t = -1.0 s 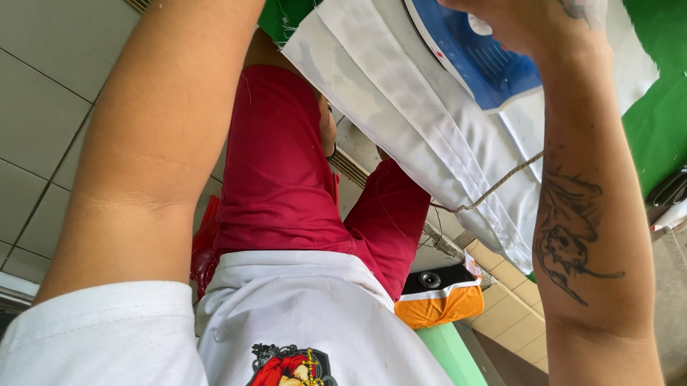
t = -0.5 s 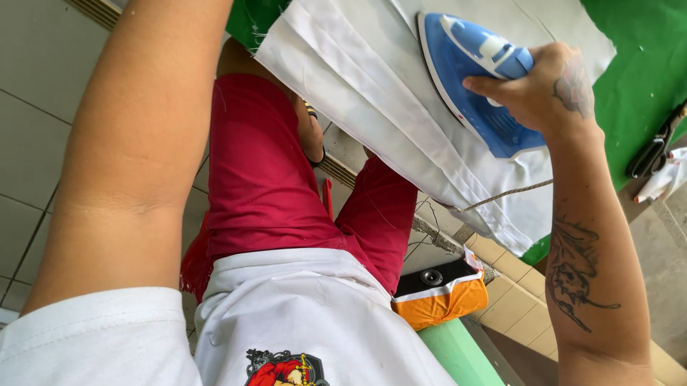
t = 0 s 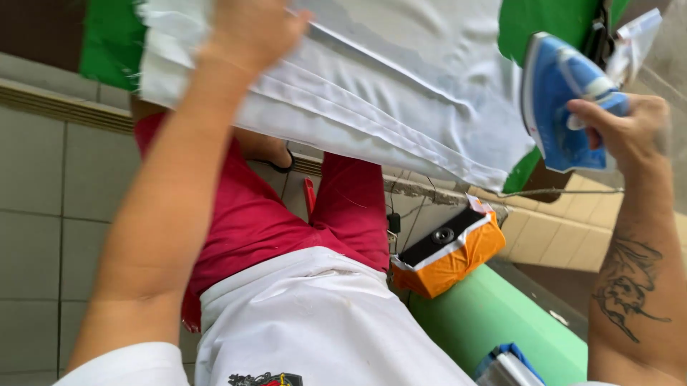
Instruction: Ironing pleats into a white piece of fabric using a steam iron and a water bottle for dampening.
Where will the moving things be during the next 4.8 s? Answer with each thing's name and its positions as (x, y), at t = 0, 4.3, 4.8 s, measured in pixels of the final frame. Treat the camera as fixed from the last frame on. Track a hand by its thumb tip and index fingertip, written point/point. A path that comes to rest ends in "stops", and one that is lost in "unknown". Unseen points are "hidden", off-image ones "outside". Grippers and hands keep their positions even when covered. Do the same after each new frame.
blue and white steam iron: (569, 102) (293, 4) (318, 18)
large white pleated fabric panel: (354, 80) (304, 84) (304, 84)
right hand: (572, 101)/(583, 128) outside outside

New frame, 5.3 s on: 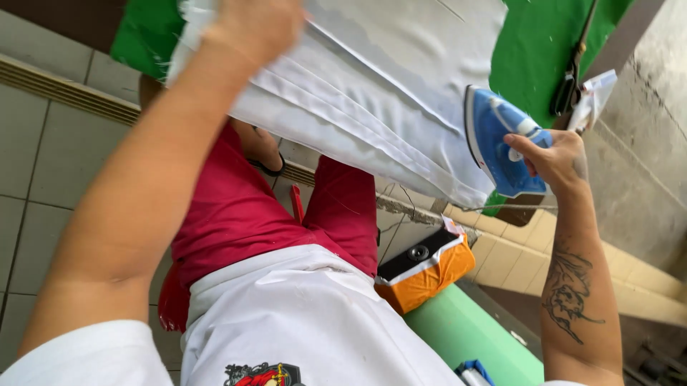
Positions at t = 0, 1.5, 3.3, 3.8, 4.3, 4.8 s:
blue and white steam iron: (507, 143) (323, 27) (533, 182) (556, 194) (571, 206) (562, 238)
large white pleated fabric panel: (354, 86) (333, 113) (399, 132) (402, 113) (393, 109) (398, 106)
left hand: (325, 16)/(305, 22) (198, 48)/(168, 40) (216, 107)/(213, 98) (215, 98)/(210, 91) (216, 105)/(207, 94) (214, 120)/(201, 99)
right hand: (506, 134)/(526, 166) (294, 4)/(351, 10) (540, 196)/(549, 189) (528, 200)/(539, 205) (538, 210)/(550, 210) (580, 237)/(579, 245)

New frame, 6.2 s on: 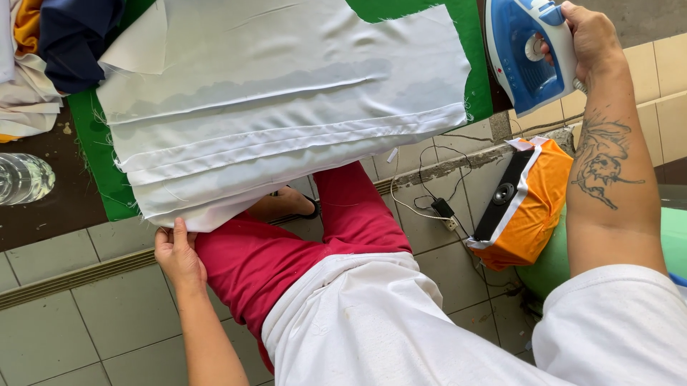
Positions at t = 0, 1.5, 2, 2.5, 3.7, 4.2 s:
blue and white steam iron: (530, 51) hidden hidden (494, 206) (472, 218) (543, 93)
large white pleated fabric panel: (279, 107) (289, 91) stops

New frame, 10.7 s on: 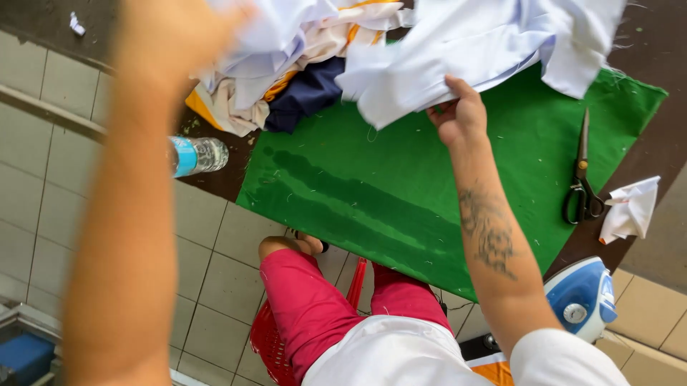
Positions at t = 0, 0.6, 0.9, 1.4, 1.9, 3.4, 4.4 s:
small white fabric piece with pocket slit: (483, 48) (464, 108) (454, 121) (270, 272) outside outside outside
black-handled tailor scissors: (581, 177) (581, 177) (581, 177) (579, 171) (497, 216) outside outside
right hand: (445, 78)/(448, 86) (438, 156)/(431, 152) (516, 168)/(511, 162) (563, 153)/(578, 142) (475, 176)/(481, 183) outside outside

